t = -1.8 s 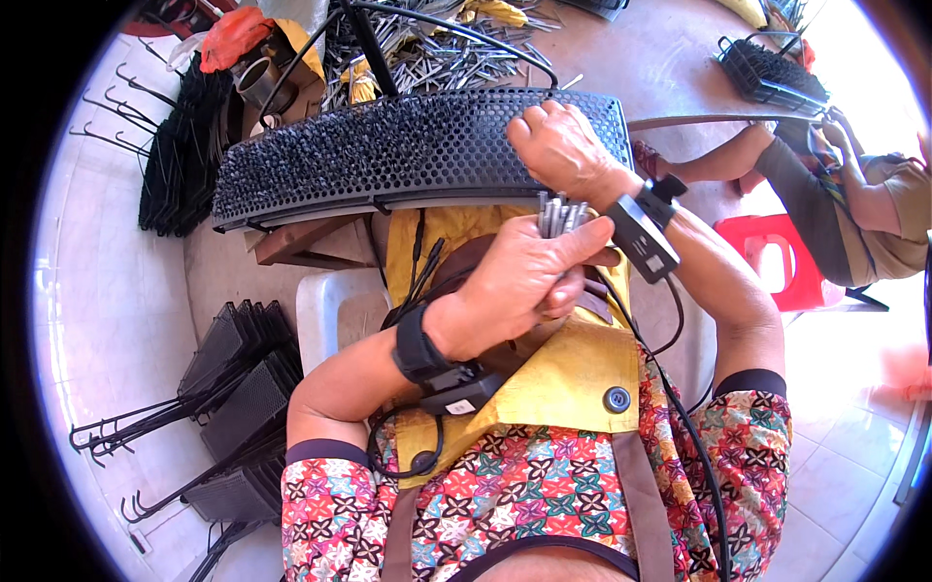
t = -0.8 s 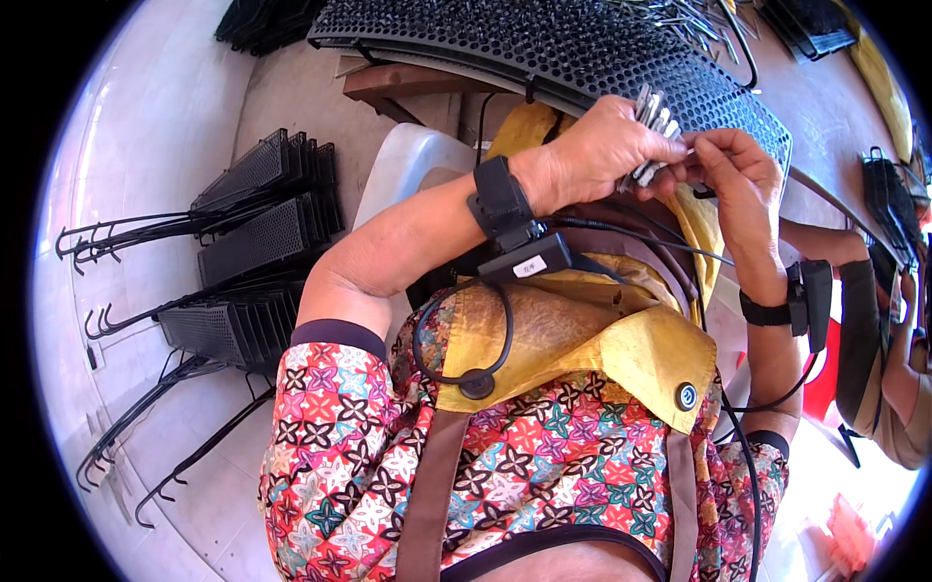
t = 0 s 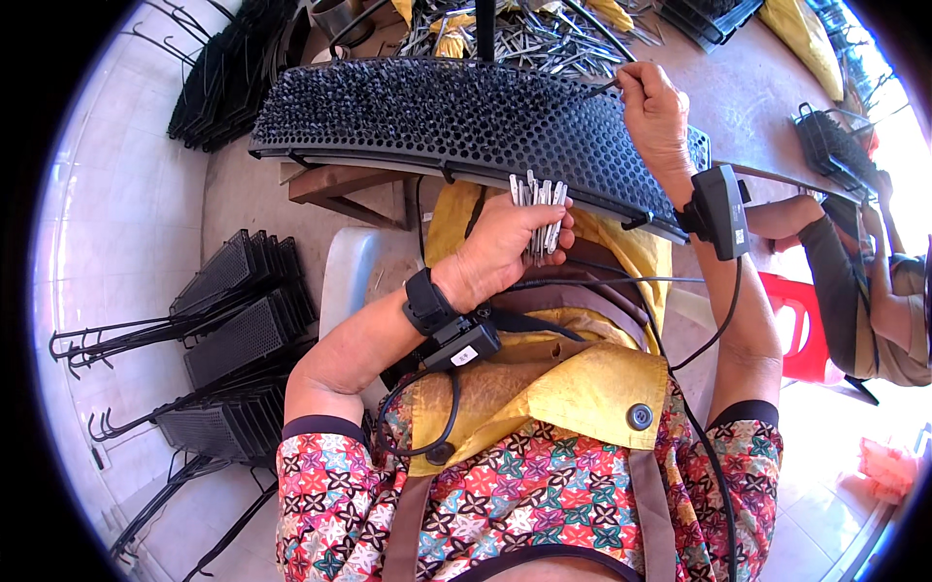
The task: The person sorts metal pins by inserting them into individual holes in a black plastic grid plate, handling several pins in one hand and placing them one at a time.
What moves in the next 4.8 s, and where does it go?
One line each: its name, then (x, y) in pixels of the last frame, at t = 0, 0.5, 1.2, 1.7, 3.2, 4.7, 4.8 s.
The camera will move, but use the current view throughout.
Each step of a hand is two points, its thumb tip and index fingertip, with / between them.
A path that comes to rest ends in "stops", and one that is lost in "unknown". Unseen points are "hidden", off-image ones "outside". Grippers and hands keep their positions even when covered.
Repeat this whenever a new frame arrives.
bundle of metal pins: (540, 212) (537, 213) (531, 203) (528, 204) (598, 211) (522, 211) (527, 194)
single metal pin: hidden hidden (558, 179) (577, 164) hidden hidden hidden
left hand: (562, 207)/(569, 205) (563, 210)/(564, 209) (556, 191)/(562, 188) (553, 188)/(558, 192) (638, 213)/(627, 246) (539, 218)/(553, 212) (540, 222)/(554, 214)
right hand: (622, 75)/(624, 74) (585, 88)/(587, 83) (567, 177)/(571, 178) (600, 131)/(601, 135) (581, 114)/(580, 103) (490, 369)/(492, 334) (511, 343)/(506, 307)

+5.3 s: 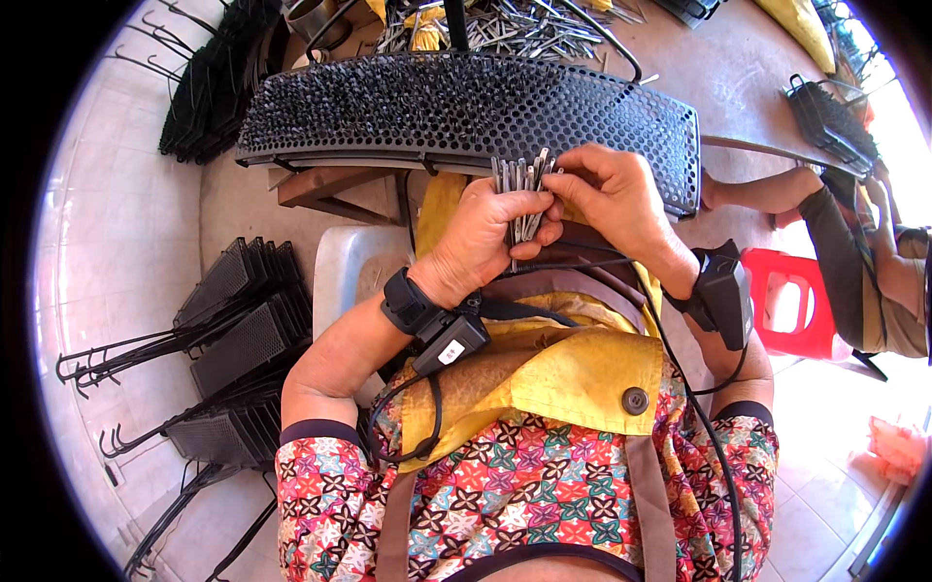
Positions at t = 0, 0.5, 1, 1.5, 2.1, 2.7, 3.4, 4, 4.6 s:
bundle of metal pins: (520, 194) (518, 188) (512, 189) (505, 189) (501, 186) (505, 195) (501, 197) (498, 192) (509, 201)
single metal pin: (549, 172) (579, 82) (563, 76) hidden hidden hidden hidden hidden hidden
left hand: (548, 196)/(555, 194) (537, 186)/(549, 180) (535, 189)/(541, 180) (533, 187)/(534, 179) (531, 177)/(532, 174) (532, 185)/(533, 172) (517, 174)/(524, 178) (521, 171)/(529, 172) (525, 183)/(541, 182)
right hand: (554, 178)/(559, 173) (596, 65)/(603, 68) (568, 59)/(581, 60) (562, 63)/(573, 64) (543, 145)/(546, 139) (541, 87)/(546, 81) (563, 58)/(574, 54) (530, 131)/(539, 120) (536, 91)/(540, 86)

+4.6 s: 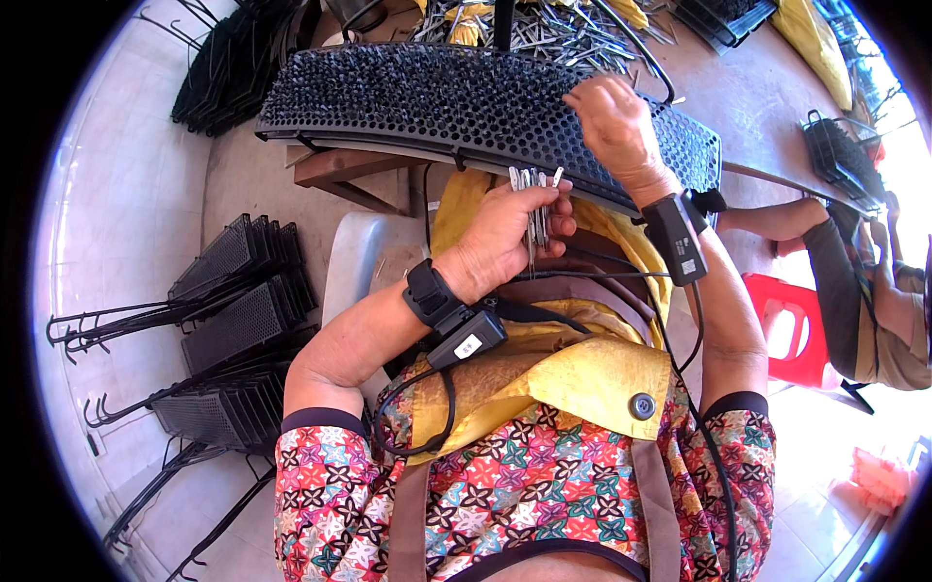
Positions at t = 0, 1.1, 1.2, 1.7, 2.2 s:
bundle of metal pins: (534, 205) (526, 196) (528, 195) (507, 189) (520, 192)
left hand: (552, 189)/(567, 189) (551, 182)/(564, 183) (552, 181)/(565, 183) (534, 179)/(545, 184) (545, 182)/(558, 186)
right hand: (573, 100)/(578, 95) (568, 123)/(569, 114) (567, 143)/(566, 131) (595, 108)/(604, 103) (565, 113)/(558, 106)

